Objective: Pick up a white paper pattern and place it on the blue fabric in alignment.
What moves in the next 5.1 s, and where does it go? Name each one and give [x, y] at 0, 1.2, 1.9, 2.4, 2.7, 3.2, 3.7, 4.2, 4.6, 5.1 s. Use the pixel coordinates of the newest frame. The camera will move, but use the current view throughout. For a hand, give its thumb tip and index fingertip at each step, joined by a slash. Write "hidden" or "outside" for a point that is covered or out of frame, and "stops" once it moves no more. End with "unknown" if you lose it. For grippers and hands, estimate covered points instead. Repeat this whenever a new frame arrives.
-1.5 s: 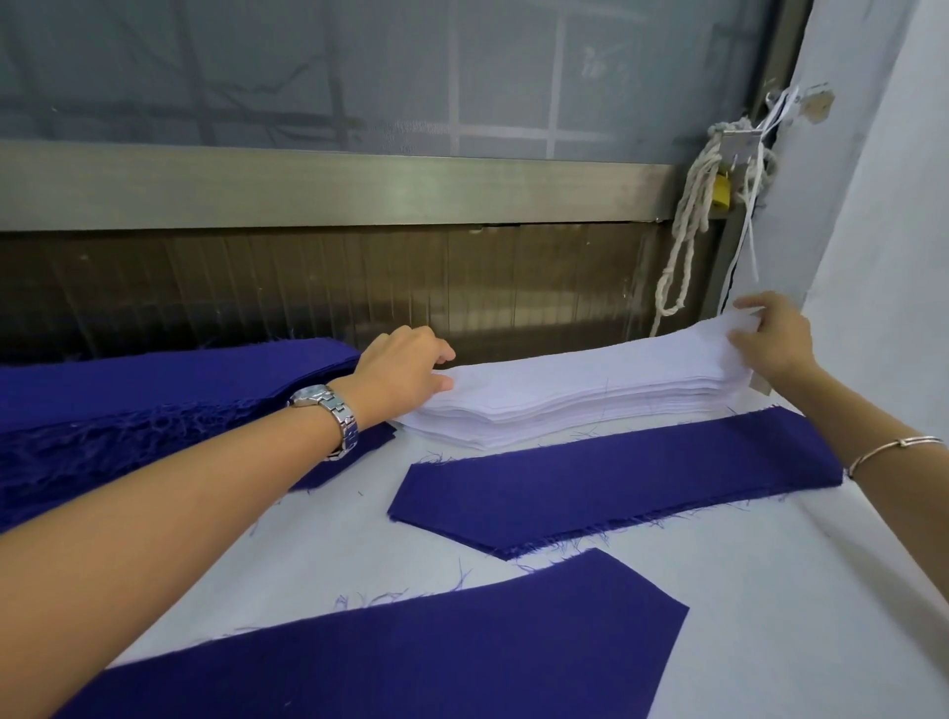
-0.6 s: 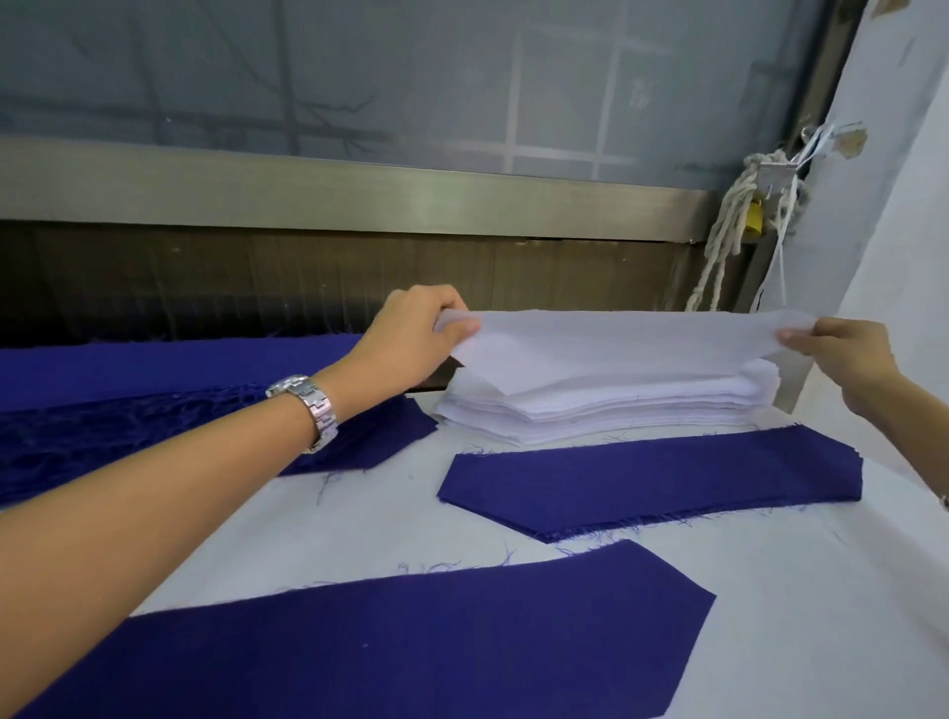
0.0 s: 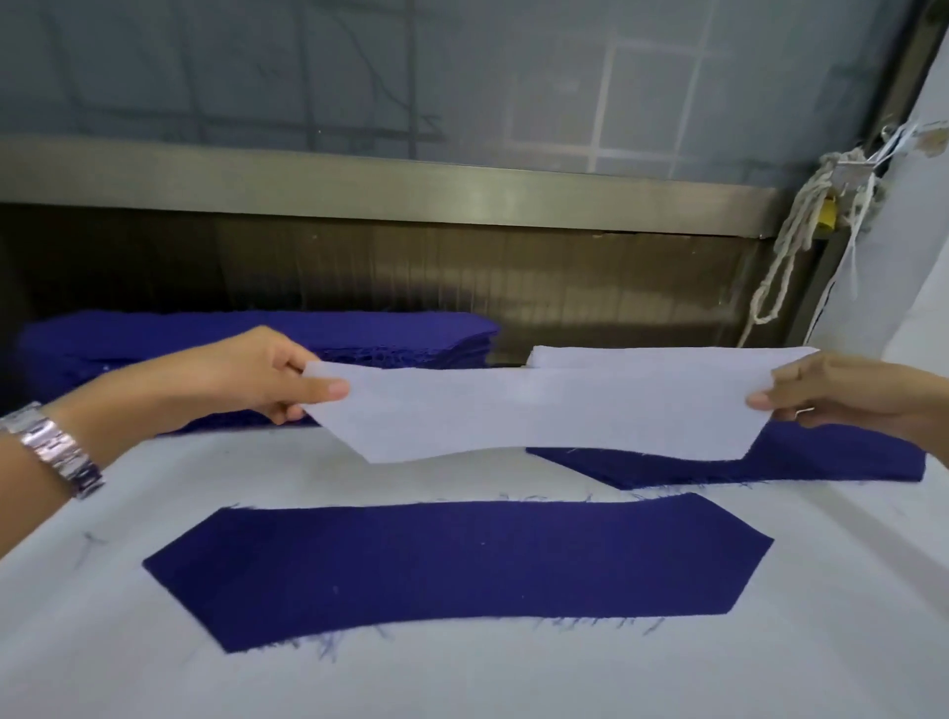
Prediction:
white paper pattern: [546, 409] [486, 552] [475, 555] [520, 564] stops
white paper pattern: [667, 357] [667, 357] [667, 357] [667, 357] [667, 357] [667, 357] [667, 357] [687, 362] [692, 354] [694, 349]
left hand: [353, 389]/[344, 411] [244, 549]/[213, 558] [217, 557]/[138, 566] [305, 455]/[277, 474] [492, 385]/[497, 386] [569, 341]/[572, 348] [569, 355]/[564, 354] [569, 356]/[556, 359] [569, 357]/[567, 335] [571, 346]/[564, 345]
right hand: [748, 405]/[779, 420] [718, 546]/[749, 537] [728, 543]/[747, 536] [747, 427]/[760, 442] [807, 349]/[804, 360] [842, 361]/[828, 376] [819, 356]/[831, 372] [823, 353]/[823, 349] [853, 349]/[846, 343] [849, 351]/[851, 342]

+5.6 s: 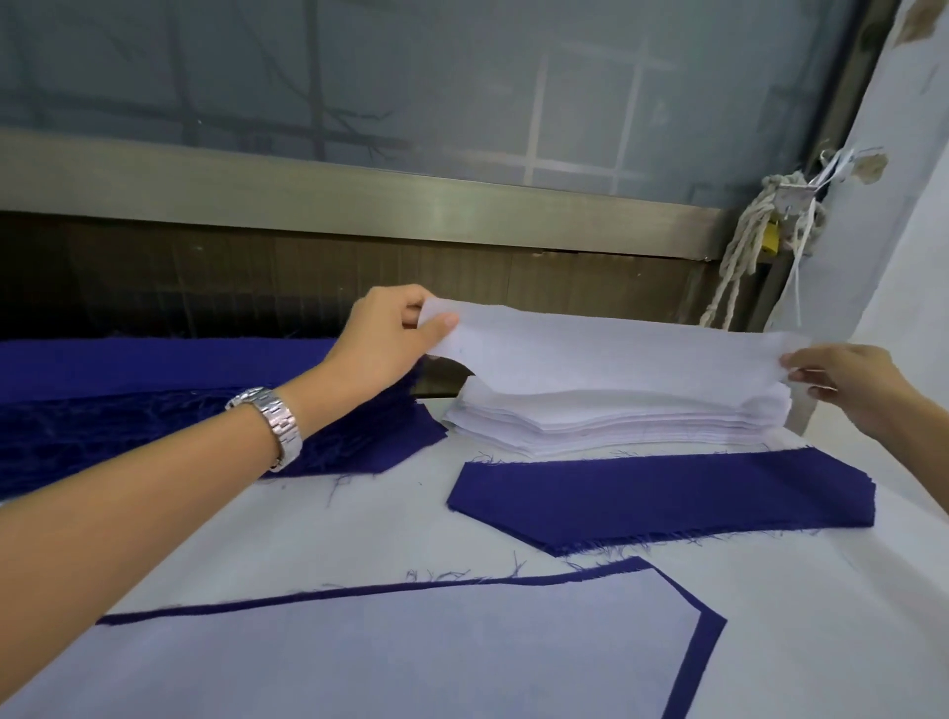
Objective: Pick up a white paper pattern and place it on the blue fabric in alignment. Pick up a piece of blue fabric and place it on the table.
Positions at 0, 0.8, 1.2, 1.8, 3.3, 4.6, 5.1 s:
white paper pattern: [608, 354] [411, 528] [390, 630] [382, 644] [382, 637] [407, 637] [407, 637]
blue fabric piece: [178, 365] [178, 365] [178, 365] [178, 365] [178, 365] [214, 358] [214, 359]
left hand: [449, 313]/[450, 315] [85, 536]/[91, 559] outside outside outside [116, 355]/[121, 335] [120, 356]/[124, 335]
right hand: [782, 363]/[784, 360] [681, 500]/[676, 487] [673, 572]/[697, 568] [664, 588]/[688, 589] [677, 601]/[682, 583] [390, 345]/[403, 339] [399, 331]/[404, 321]

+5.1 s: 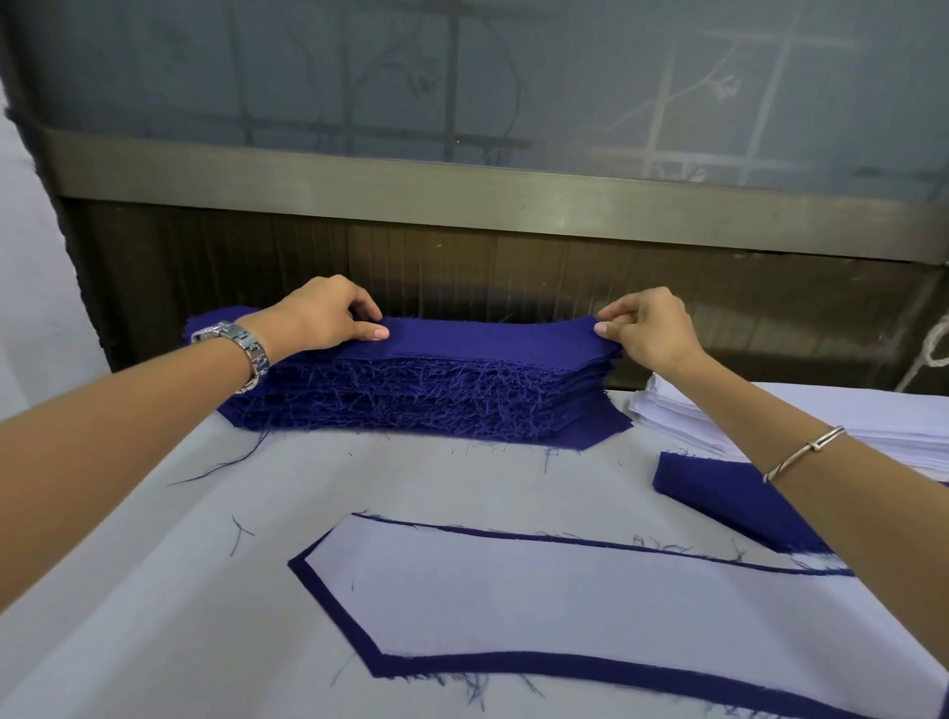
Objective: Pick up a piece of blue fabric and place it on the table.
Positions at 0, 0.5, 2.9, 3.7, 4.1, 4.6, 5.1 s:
blue fabric piece: [418, 340] [424, 332] [632, 620] stops
left hand: [384, 331]/[380, 315] [384, 335]/[391, 300] [363, 552]/[342, 561] [368, 574]/[319, 574] [376, 557]/[313, 567] [373, 547]/[299, 553] [363, 563]/[305, 536]
right hand: [598, 325]/[599, 316] [608, 313]/[606, 310] [738, 435]/[753, 428] [877, 584]/[869, 583] [859, 590]/[838, 590] [846, 580]/[841, 579] [908, 606]/[915, 598]

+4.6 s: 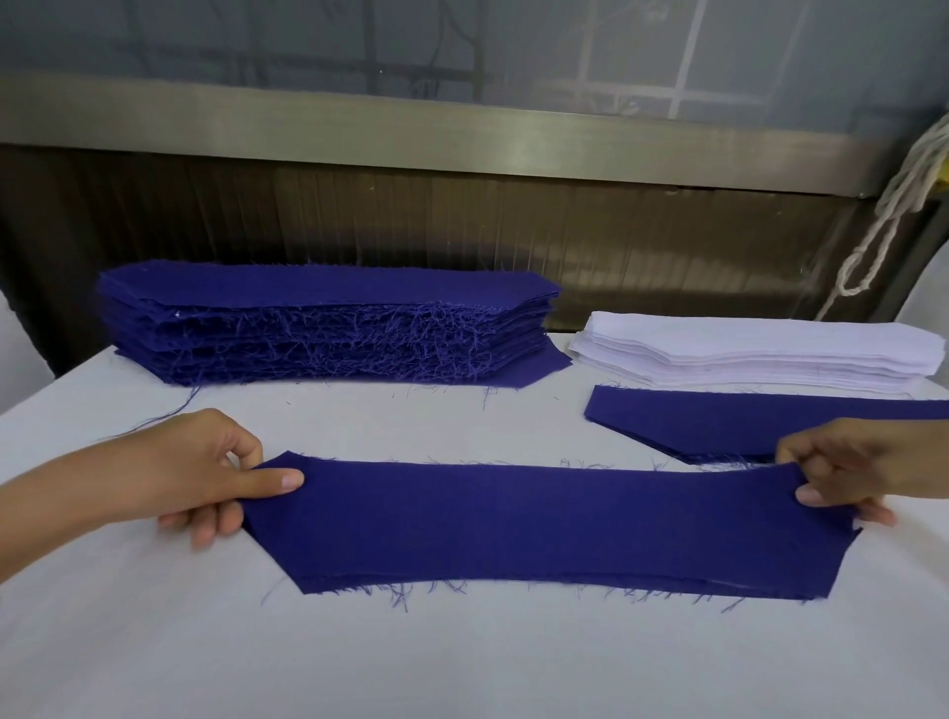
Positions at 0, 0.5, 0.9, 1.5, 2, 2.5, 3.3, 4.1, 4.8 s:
blue fabric piece: [546, 523] [536, 523] [537, 524] [532, 519] [559, 468] [699, 376] [800, 419] [796, 426] [789, 426]
left hand: [306, 483]/[234, 496] [291, 496]/[241, 481] [303, 501]/[247, 506] [295, 470]/[293, 478] [305, 454]/[309, 457] [478, 371]/[486, 384] [630, 392]/[618, 394] [623, 407]/[609, 417] [616, 409]/[595, 424]
right hand: [751, 486]/[749, 487] [793, 500]/[801, 494] [784, 494]/[805, 505] [774, 486]/[827, 509] [828, 461]/[812, 463] [948, 363]/outside outside outside outside

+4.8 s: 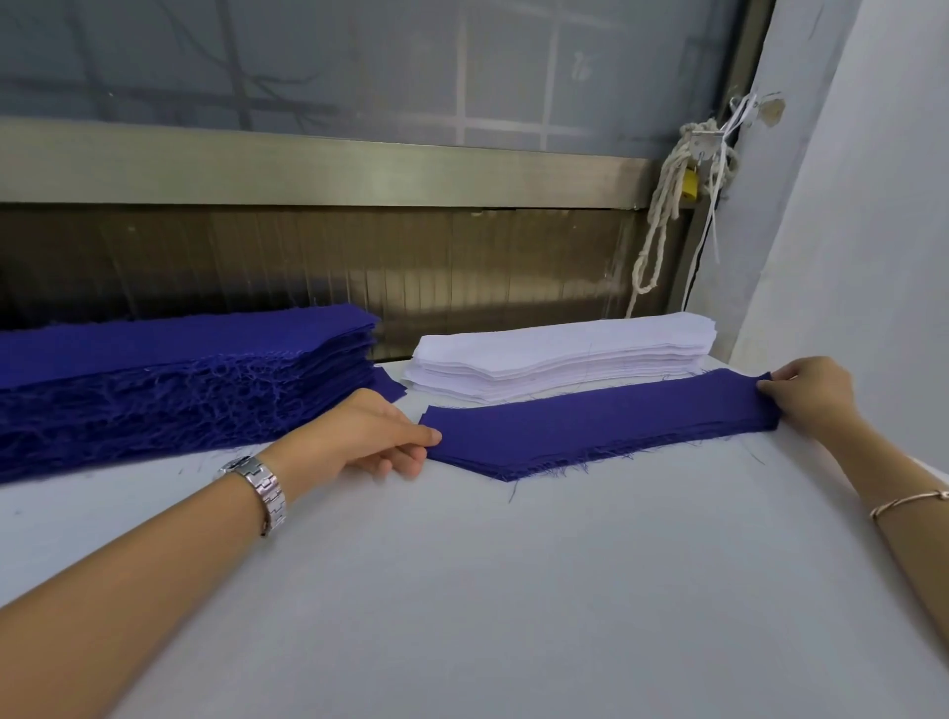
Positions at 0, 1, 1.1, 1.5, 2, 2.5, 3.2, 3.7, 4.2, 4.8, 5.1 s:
blue fabric piece: [171, 341] [171, 341] [171, 341] [151, 344] [163, 343] [182, 335] [178, 321] [220, 283] [360, 461] [385, 566] [385, 564]
left hand: [444, 436]/[423, 455] [55, 323]/[54, 320] outside outside outside outside outside outside outside outside outside
right hand: [776, 395]/[786, 410] [415, 308]/[406, 314] [384, 304]/[380, 314] [345, 307]/[357, 302] [350, 296]/[352, 277] [356, 283]/[355, 277] [360, 275]/[354, 269] [445, 255]/[443, 251] [569, 413]/[586, 422] [582, 496]/[613, 492] [582, 500]/[614, 491]

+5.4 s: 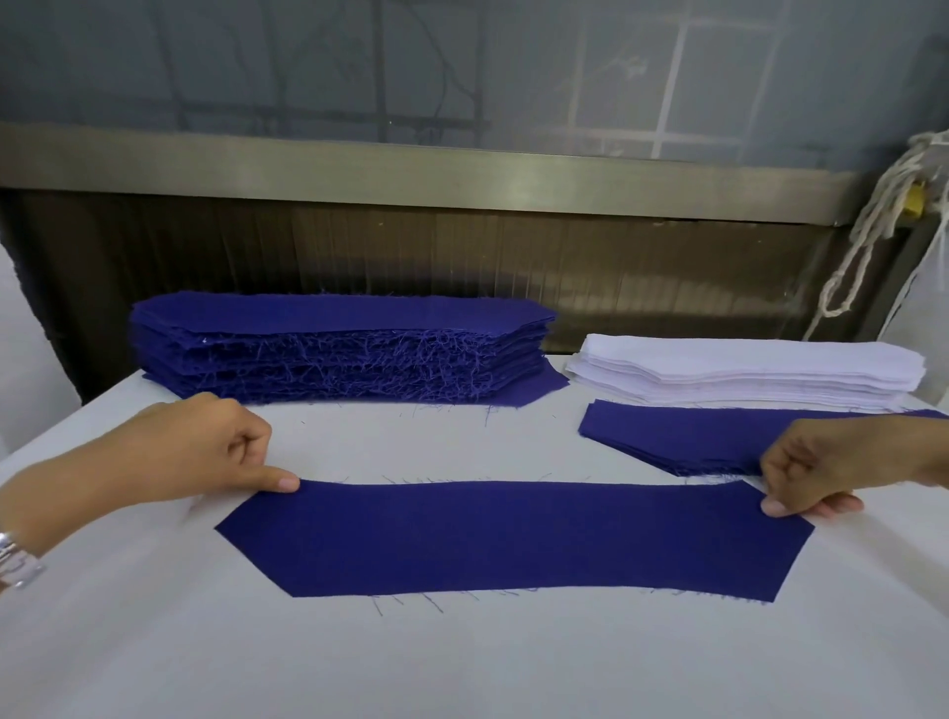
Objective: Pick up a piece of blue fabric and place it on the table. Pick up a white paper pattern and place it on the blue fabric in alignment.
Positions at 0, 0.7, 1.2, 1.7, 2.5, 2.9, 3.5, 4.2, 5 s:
blue fabric piece: [519, 535] [528, 561] stops
white paper pattern: [749, 357] [749, 357] [749, 357] [755, 348] [759, 348] [764, 342] [774, 310] [667, 347] [522, 499]
left hand: [297, 483]/[236, 474] [577, 345]/[576, 345] [593, 332]/[601, 345] [621, 342]/[613, 344] [617, 346]/[614, 322] [618, 341]/[619, 328] [632, 279]/[622, 288] [477, 310]/[463, 336] [310, 479]/[294, 499]
right hand: [761, 513]/[793, 509] [824, 331]/[821, 339] [908, 357]/[895, 371] [897, 354]/[904, 363] [907, 352]/[917, 330] [905, 356]/[918, 349] [931, 333]/[934, 330] [840, 365]/[846, 366] [768, 494]/[774, 493]

